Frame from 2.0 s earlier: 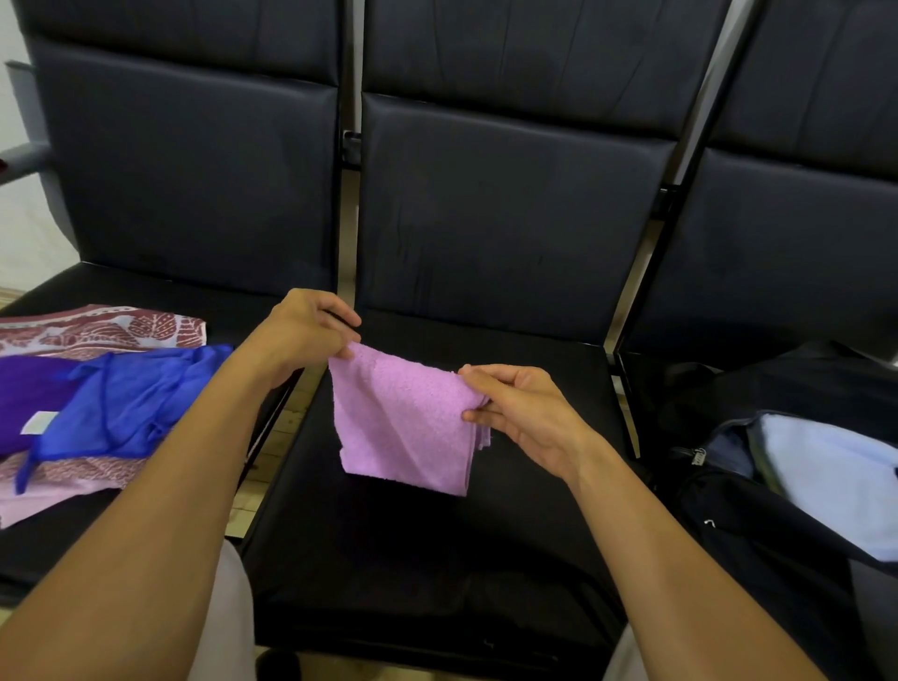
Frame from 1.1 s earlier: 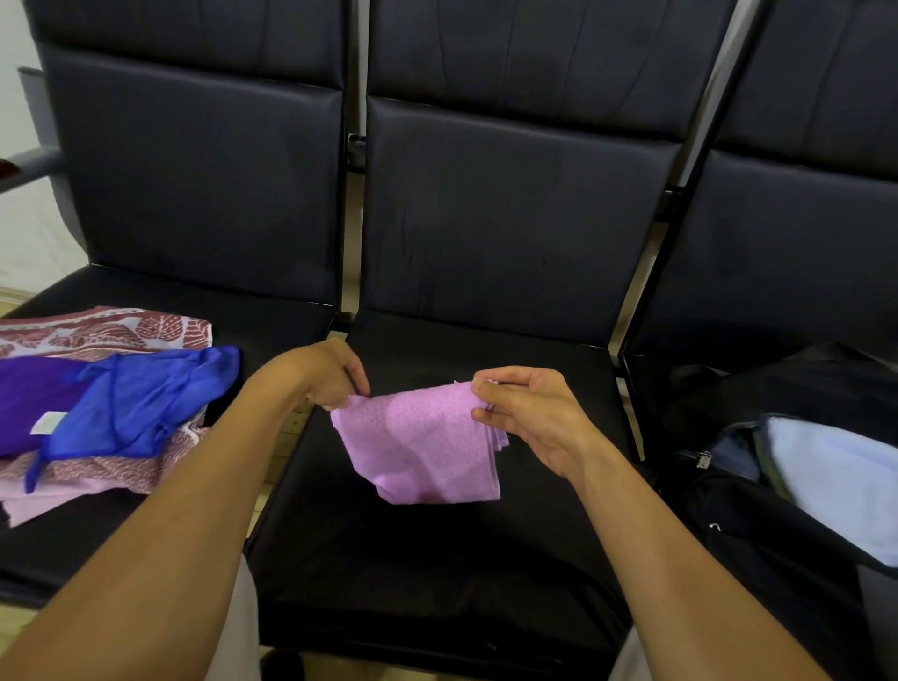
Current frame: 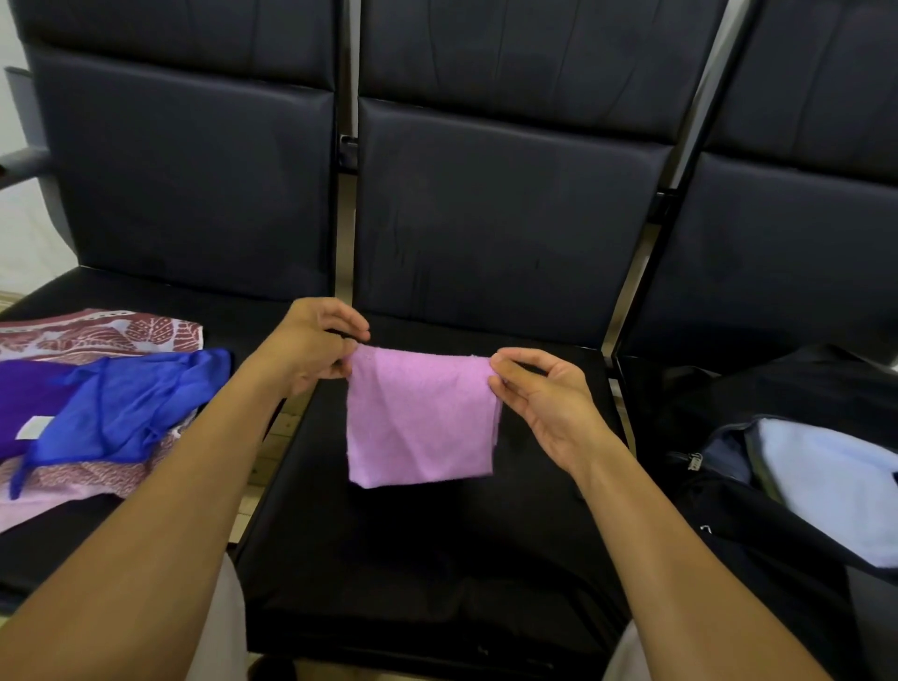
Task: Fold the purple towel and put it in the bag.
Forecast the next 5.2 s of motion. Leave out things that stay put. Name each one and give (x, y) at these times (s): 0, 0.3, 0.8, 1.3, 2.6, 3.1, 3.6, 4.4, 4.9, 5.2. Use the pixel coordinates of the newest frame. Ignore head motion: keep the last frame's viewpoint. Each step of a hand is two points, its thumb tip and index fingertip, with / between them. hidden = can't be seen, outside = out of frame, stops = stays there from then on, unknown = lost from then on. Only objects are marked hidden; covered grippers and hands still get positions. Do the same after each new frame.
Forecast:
light purple towel: (422, 417) (408, 412) (416, 431) (438, 406) (461, 386) (470, 391) (493, 386) (709, 423) (821, 462) (797, 475)
left hand: (354, 351)/(369, 331) (340, 341)/(354, 332) (383, 395)/(392, 368) (401, 342)/(389, 347) (421, 329)/(427, 344) (440, 346)/(450, 351) (465, 380)/(467, 330) (741, 427)/(735, 369) (840, 471)/(855, 420) (820, 482)/(784, 401)
right hand: (493, 364)/(494, 352) (474, 382)/(475, 366) (456, 427)/(456, 400) (482, 359)/(490, 371) (530, 338)/(513, 342) (539, 334)/(528, 356) (548, 368)/(546, 340) (851, 429)/(827, 396) outside outside

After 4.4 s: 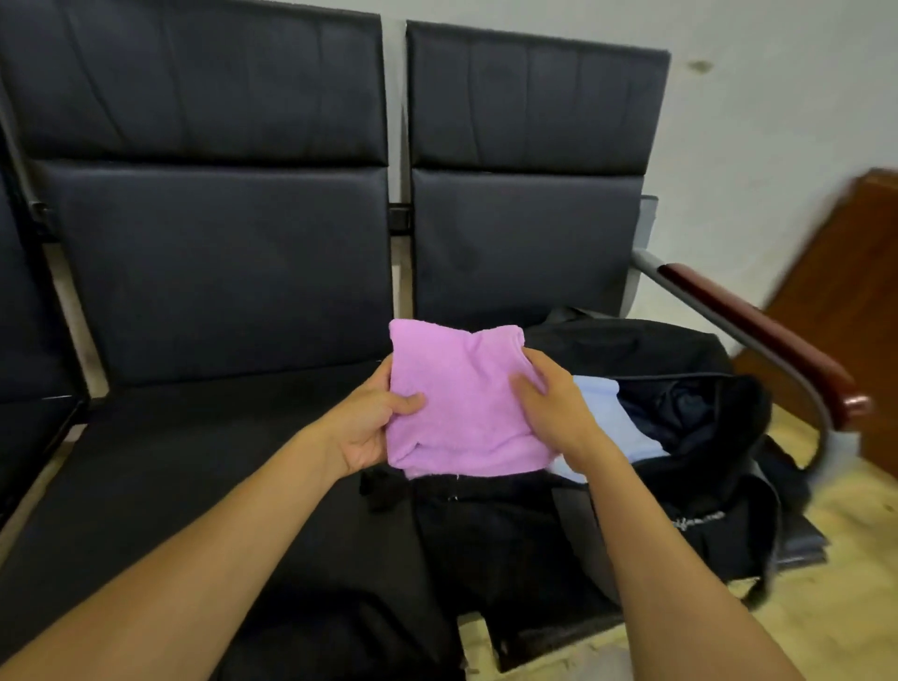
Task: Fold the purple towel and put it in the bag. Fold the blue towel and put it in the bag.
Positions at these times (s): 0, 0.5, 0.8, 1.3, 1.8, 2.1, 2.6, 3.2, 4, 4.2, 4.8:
light purple towel: (462, 400) (581, 400) (574, 414) (571, 413) (579, 419) (570, 413) (557, 414) stops
left hand: (434, 400)/(430, 350) (552, 409)/(553, 364) (552, 422)/(520, 363) (572, 442)/(535, 377) (586, 461)/(540, 389) (569, 445)/(531, 396) (437, 363)/(427, 357) outside outside outside outside
right hand: (521, 375)/(507, 352) (622, 381)/(614, 360) (614, 402)/(612, 366) (563, 409)/(584, 380) (588, 458)/(597, 403) (574, 434)/(593, 398) (450, 354)/(456, 344) outside outside outside outside

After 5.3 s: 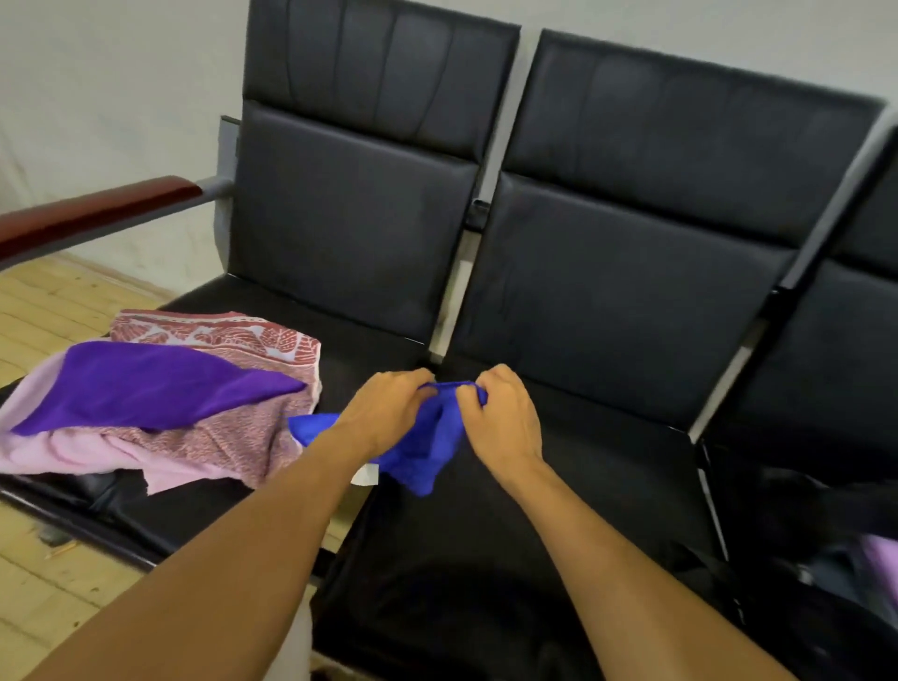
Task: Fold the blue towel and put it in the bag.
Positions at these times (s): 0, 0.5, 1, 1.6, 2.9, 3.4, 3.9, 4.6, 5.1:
blue towel: (418, 438) (561, 479) (567, 486) (562, 483) (566, 407) (537, 523) (579, 399) (529, 509) (531, 538)
left hand: (427, 386)/(432, 386) (515, 399)/(518, 400) (487, 376)/(493, 378) (469, 379)/(467, 385) (461, 378)/(468, 369) (438, 474)/(439, 491) (470, 338)/(484, 317) (423, 502)/(415, 520) (392, 576)/(400, 574)
right hand: (466, 385)/(472, 405) (629, 443)/(649, 480) (657, 490)/(662, 499) (691, 479)/(681, 500) (689, 449)/(675, 441) (662, 546)/(662, 568) (743, 429)/(734, 406) (645, 567)/(645, 583) (664, 675)/(648, 657)

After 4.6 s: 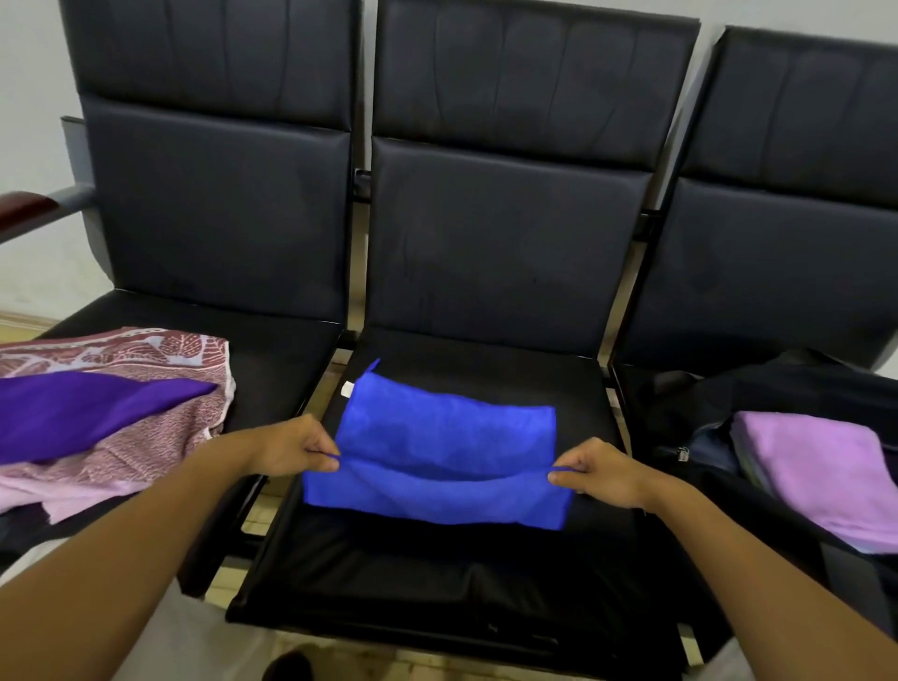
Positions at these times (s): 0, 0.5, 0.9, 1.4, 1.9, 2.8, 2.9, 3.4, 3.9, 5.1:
blue towel: (442, 452) (442, 477) (440, 499) (437, 502) (434, 505) (449, 462) (449, 462) (447, 498) stops
left hand: (336, 468)/(328, 485) (310, 539)/(319, 536) (350, 460)/(357, 457) (368, 421)/(371, 397) (369, 409)/(366, 413) (359, 370)/(354, 365) (358, 367)/(356, 362) (333, 452)/(327, 450) (332, 512)/(316, 514) (429, 560)/(451, 545)
right hand: (550, 478)/(551, 492) (567, 562)/(557, 553) (538, 502)/(539, 505) (532, 450)/(532, 432) (535, 442)/(531, 443) (574, 398)/(566, 394) (574, 405)/(570, 401) (571, 493)/(582, 485) (566, 553)/(577, 545) (521, 533)/(518, 538)

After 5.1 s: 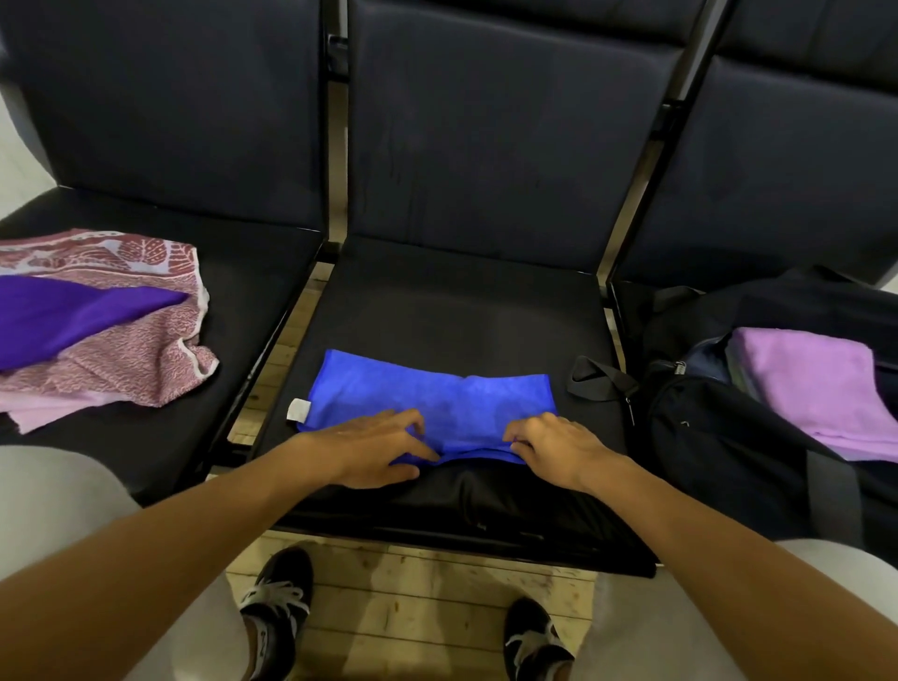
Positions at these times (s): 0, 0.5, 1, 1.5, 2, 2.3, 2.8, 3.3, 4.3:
blue towel: (432, 410) (434, 413) (425, 415) (429, 415) (433, 412) (437, 373) (449, 337) (437, 333) (401, 304)
left hand: (420, 467)/(442, 454) (387, 461)/(383, 452) (315, 441)/(320, 437) (313, 474)/(309, 467) (317, 435)/(330, 437) (320, 335)/(335, 331) (343, 285)/(361, 274) (320, 247)/(330, 249) (255, 221)/(265, 223)
right hand: (512, 442)/(509, 447) (506, 454)/(499, 456) (477, 453)/(469, 447) (484, 451)/(479, 454) (518, 446)/(504, 449) (536, 372)/(525, 368) (540, 322)/(528, 321) (542, 356)/(530, 350) (547, 324)/(535, 323)

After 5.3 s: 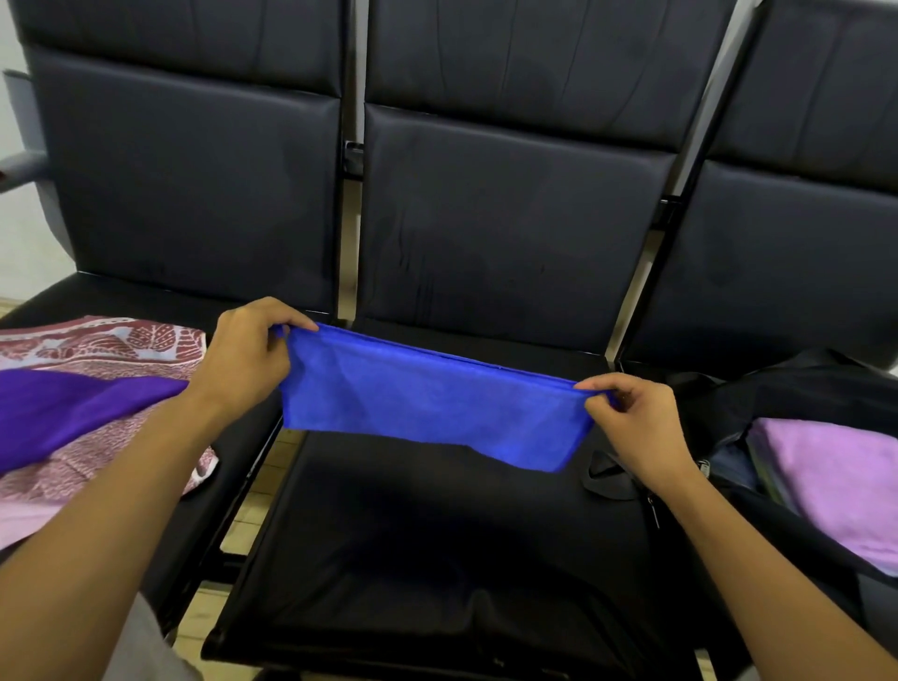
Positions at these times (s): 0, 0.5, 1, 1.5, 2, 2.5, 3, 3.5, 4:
blue towel: (435, 399) (446, 402) (437, 419) (453, 417) (444, 404) (443, 439) (448, 411) (452, 382) (463, 352)
left hand: (274, 333)/(308, 326) (296, 333)/(311, 338) (324, 331)/(325, 359) (327, 354)/(323, 363) (313, 349)/(308, 354) (362, 371)/(372, 364) (304, 362)/(324, 362) (302, 333)/(318, 336) (313, 309)/(335, 304)
right hand: (594, 401)/(578, 387) (613, 381)/(591, 395) (571, 374)/(577, 414) (570, 380)/(567, 391) (588, 364)/(588, 366) (537, 379)/(534, 370) (594, 385)/(586, 383) (604, 365)/(593, 363) (637, 361)/(615, 350)

